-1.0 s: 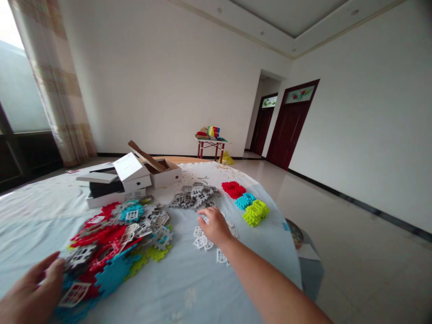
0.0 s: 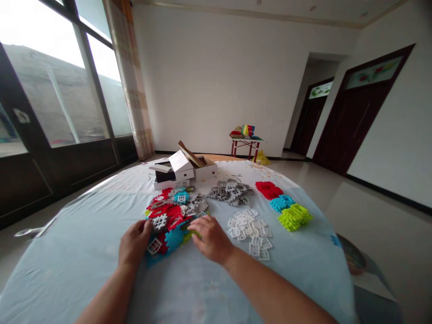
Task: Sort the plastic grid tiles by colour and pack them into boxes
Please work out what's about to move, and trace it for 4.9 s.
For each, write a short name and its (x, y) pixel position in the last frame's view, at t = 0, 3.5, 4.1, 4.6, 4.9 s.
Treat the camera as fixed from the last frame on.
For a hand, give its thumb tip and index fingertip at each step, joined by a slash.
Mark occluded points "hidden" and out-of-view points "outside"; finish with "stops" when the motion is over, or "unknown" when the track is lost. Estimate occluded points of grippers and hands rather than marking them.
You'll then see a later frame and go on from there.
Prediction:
grey frame tile: hidden (208, 223) (226, 185) hidden hidden
left hand: (151, 221)/(152, 223) (142, 216)/(142, 215) (144, 215)/(146, 217) stops
right hand: (193, 236)/(186, 231) (208, 233)/(207, 219) (225, 187)/(226, 177) (201, 226)/(204, 213) (207, 233)/(202, 220)

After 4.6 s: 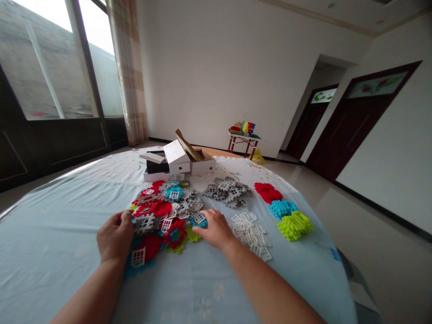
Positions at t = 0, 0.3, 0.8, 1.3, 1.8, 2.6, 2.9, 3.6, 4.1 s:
white window grid piece: (199, 219) (198, 226) (192, 236) (193, 238) (193, 240) (234, 214) hidden hidden hidden
blue square frame tile: (199, 221) (198, 229) (192, 238) (192, 239) (192, 239) (192, 239) (192, 239) (196, 234) hidden
lime green tile: (192, 234) (192, 234) (192, 234) (192, 234) (192, 234) (192, 234) (192, 234) (205, 241) hidden
left hand: (129, 212)/(130, 212) (129, 212)/(131, 212) (131, 212)/(131, 211) (164, 213)/(163, 209) (199, 245)/(196, 240) (237, 214)/(234, 210) (212, 221)/(209, 219) (202, 247)/(201, 248) unknown
right hand: (194, 229)/(199, 214) (200, 237)/(196, 222) (190, 255)/(194, 227) (205, 261)/(204, 242) (231, 259)/(226, 260) (229, 268)/(222, 267) stops

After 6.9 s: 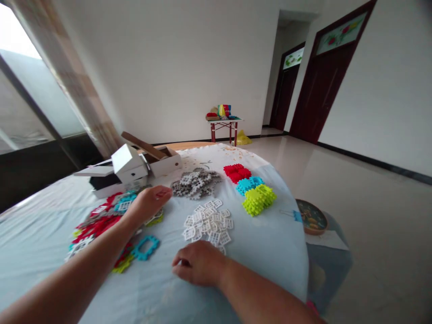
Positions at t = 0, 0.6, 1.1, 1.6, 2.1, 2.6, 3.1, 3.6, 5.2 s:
blue square frame tile: (146, 248) (147, 248) (156, 241) (230, 184) (244, 187) (244, 187) (244, 187) (244, 187) hidden
red frame tile: hidden hidden hidden hidden hidden (109, 258) (109, 258) (125, 246) (219, 173)
left hand: (173, 195)/(172, 195) (141, 257)/(160, 233) (150, 248)/(162, 231) (233, 190)/(229, 181) (226, 175)/(222, 174) (107, 217)/(108, 216) (112, 256)/(117, 243) (126, 251)/(131, 247) unknown
right hand: (174, 273)/(171, 270) (175, 273)/(170, 269) (174, 276)/(170, 268) (175, 276)/(172, 271) (174, 275)/(171, 271) (173, 274)/(170, 275) (174, 264)/(171, 267) (170, 259)/(170, 255) (224, 171)/(229, 170)

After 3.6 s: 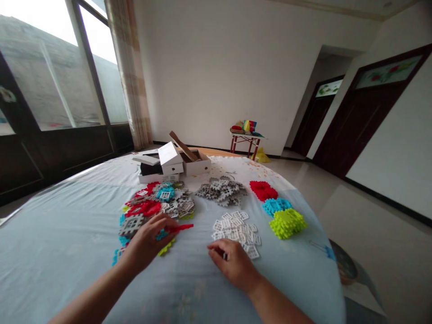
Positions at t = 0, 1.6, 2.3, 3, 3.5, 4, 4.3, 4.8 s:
red frame tile: (178, 228) (252, 185) (244, 188) hidden hidden hidden hidden hidden
grey grid tile: hidden hidden hidden hidden (167, 236) (165, 236) (208, 188) hidden
solid red tile: (135, 247) (135, 247) (135, 247) (165, 245) (169, 246) (174, 247) stops
white arched window piece: (123, 254) (123, 254) (123, 254) (157, 246) (155, 253) stops
right hand: (210, 252)/(207, 248) (256, 184)/(259, 184) (165, 229)/(164, 220) (151, 258)/(153, 241) (166, 242)/(159, 228) (159, 250)/(163, 224) (205, 191)/(208, 182) (189, 213)/(189, 210)

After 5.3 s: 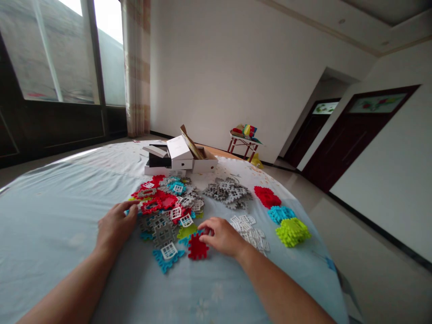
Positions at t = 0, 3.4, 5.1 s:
solid red tile: (198, 247) (266, 194) (266, 194)
blue plastic tile: (187, 239) (187, 239) (225, 209)
right hand: (201, 238)/(197, 231) (245, 198)/(243, 194) (226, 215)/(225, 204)

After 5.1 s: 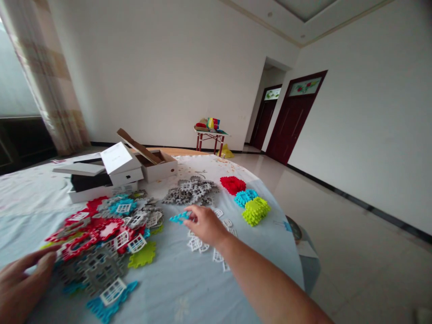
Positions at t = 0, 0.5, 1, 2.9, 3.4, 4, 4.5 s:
blue plastic tile: (180, 218) (233, 206) (247, 196) hidden hidden hidden hidden
blue triangular tile: (110, 303) (110, 303) (110, 303) (236, 204) stops
white window grid piece: (137, 244) (137, 244) (137, 244) (137, 244) (137, 244) (145, 242) (203, 221)
right hand: (185, 222)/(184, 211) (236, 195)/(235, 193) (232, 207)/(228, 209) (241, 196)/(239, 193) (200, 219)/(196, 217) (145, 246)/(142, 244) (208, 218)/(203, 212)

